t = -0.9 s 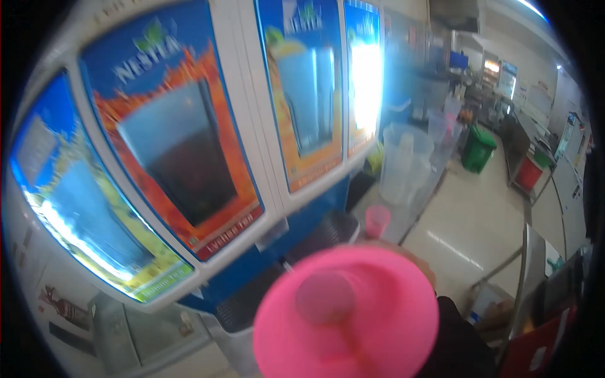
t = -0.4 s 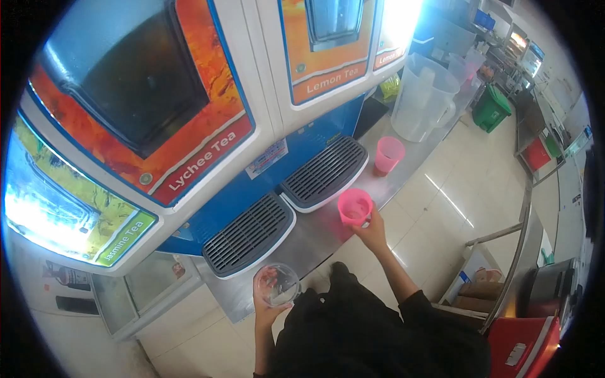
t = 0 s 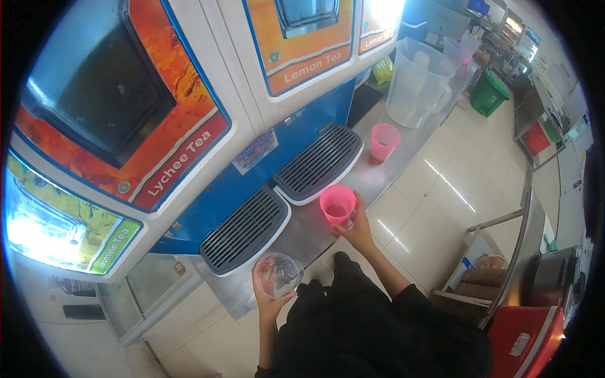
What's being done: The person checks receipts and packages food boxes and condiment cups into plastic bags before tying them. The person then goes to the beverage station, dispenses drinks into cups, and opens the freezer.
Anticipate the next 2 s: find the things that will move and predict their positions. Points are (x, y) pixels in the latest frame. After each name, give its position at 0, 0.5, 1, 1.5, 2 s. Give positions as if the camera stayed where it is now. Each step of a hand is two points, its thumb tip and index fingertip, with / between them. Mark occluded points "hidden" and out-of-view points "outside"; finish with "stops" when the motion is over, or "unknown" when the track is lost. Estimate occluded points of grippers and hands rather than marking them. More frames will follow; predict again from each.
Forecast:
clear plastic cup: (278, 276) (266, 279) outside outside (120, 366)
left hand: (299, 294)/(263, 258) (283, 291)/(239, 269) outside outside (122, 362)/(118, 368)
right hand: (332, 226)/(354, 192) (321, 274)/(319, 265) (207, 369)/(205, 369) (137, 341)/(135, 341) (103, 312)/(99, 304)

